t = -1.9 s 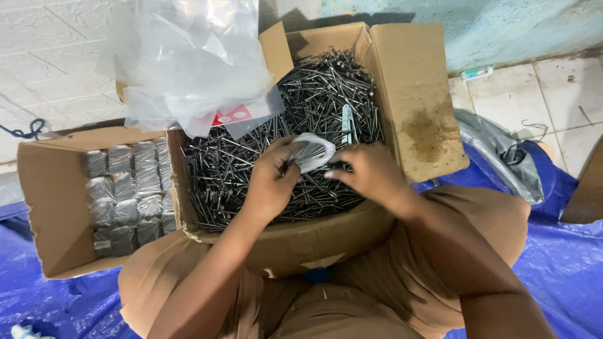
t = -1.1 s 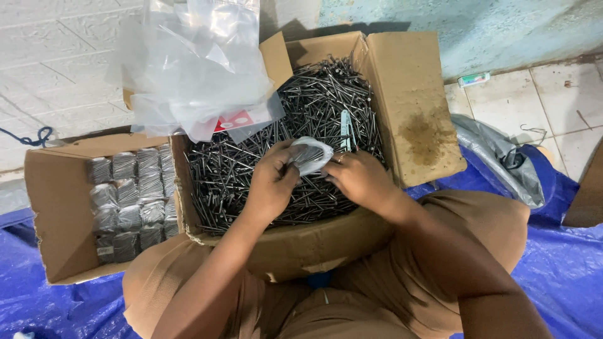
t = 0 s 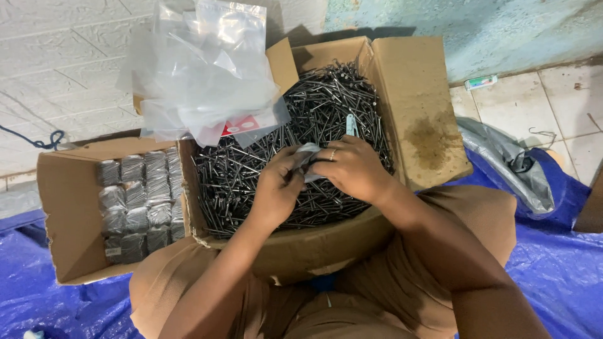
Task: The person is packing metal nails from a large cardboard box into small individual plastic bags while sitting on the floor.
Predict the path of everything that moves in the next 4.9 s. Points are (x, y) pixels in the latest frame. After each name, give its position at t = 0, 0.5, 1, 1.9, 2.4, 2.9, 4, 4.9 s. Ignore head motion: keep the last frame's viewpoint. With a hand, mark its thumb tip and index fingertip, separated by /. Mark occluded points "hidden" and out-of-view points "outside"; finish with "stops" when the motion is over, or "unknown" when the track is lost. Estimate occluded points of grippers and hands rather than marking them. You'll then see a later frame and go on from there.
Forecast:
small bunch of metal nails: hidden hidden hidden (324, 169) (349, 158) (335, 159) hidden hidden
right hand: (318, 163)/(314, 170) (339, 166)/(329, 166) (348, 184)/(345, 176) (318, 168)/(319, 169) (347, 155)/(344, 150) (331, 166)/(321, 166) (344, 184)/(339, 177) (355, 158)/(351, 151)

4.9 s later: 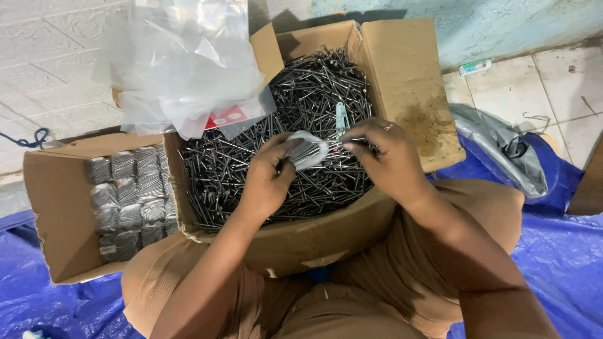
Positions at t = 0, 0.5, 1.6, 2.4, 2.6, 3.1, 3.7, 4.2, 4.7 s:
small bunch of metal nails: hidden hidden hidden hidden hidden hidden (342, 126) (312, 140) hidden
right hand: (347, 147)/(342, 140) (318, 156)/(306, 160) (319, 154)/(307, 151) (346, 164)/(346, 162) (342, 174)/(337, 162) (342, 174)/(337, 164) (337, 135)/(324, 134) (310, 144)/(305, 129) (310, 154)/(307, 158)

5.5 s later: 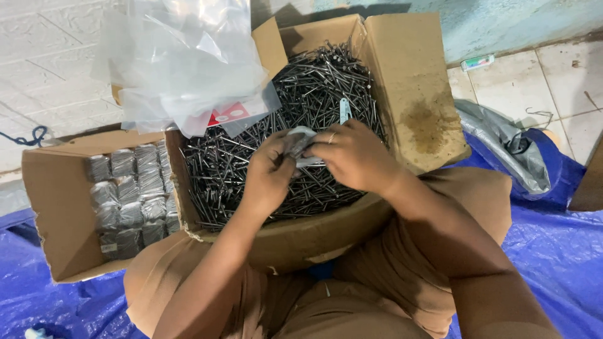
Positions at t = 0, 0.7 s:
right hand: (325, 155)/(310, 156) (330, 182)/(327, 172)

